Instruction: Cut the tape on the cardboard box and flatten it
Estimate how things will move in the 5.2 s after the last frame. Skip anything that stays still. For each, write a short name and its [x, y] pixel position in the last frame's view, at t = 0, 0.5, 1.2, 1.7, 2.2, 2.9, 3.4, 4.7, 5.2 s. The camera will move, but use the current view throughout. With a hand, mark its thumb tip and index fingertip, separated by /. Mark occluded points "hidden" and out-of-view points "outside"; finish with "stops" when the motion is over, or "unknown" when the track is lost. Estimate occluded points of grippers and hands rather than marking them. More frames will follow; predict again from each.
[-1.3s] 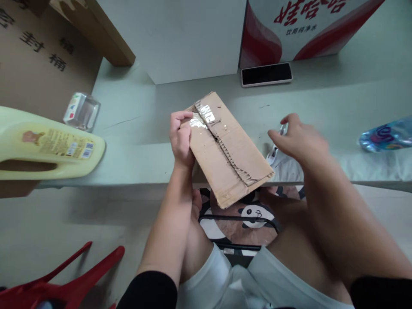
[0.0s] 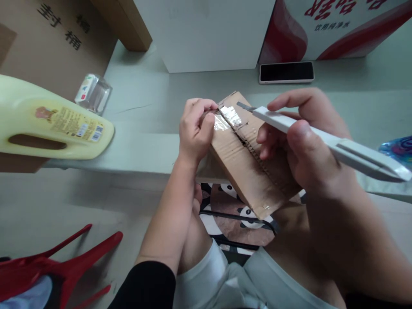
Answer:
small taped cardboard box: [252, 156] [252, 159] [247, 159] [239, 158] [237, 157] [240, 157] [240, 157] [245, 160] [248, 159]
white utility knife: [325, 142] [296, 139] [268, 135] [251, 156] [247, 156] [267, 152] [270, 155] [324, 152] [289, 150]
left hand: [216, 112]/[219, 115] [215, 114]/[214, 123] [213, 118]/[214, 112] [213, 118]/[213, 113] [214, 115]/[213, 114] [213, 111]/[213, 115] [212, 113]/[213, 115] [196, 112]/[208, 119] [207, 110]/[207, 127]

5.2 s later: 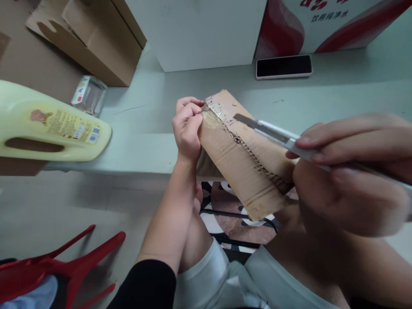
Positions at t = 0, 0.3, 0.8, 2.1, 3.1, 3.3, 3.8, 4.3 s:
small taped cardboard box: [243, 156] [239, 156] [239, 156] [240, 158] [232, 162] [199, 156] [197, 130] [240, 119]
white utility knife: [279, 146] [260, 145] [255, 147] [257, 134] [357, 96] [291, 94] [263, 123] hidden
left hand: [199, 108]/[200, 126] [200, 108]/[202, 127] [199, 108]/[201, 126] [199, 108]/[203, 126] [154, 109]/[172, 133] [105, 112]/[142, 131] unknown

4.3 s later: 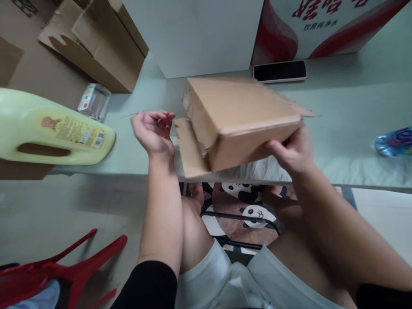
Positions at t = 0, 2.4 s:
small taped cardboard box: [238, 122] [232, 127]
left hand: [136, 105]/[167, 118] [160, 103]/[177, 113]
right hand: [253, 145]/[261, 122] [324, 108]/[314, 117]

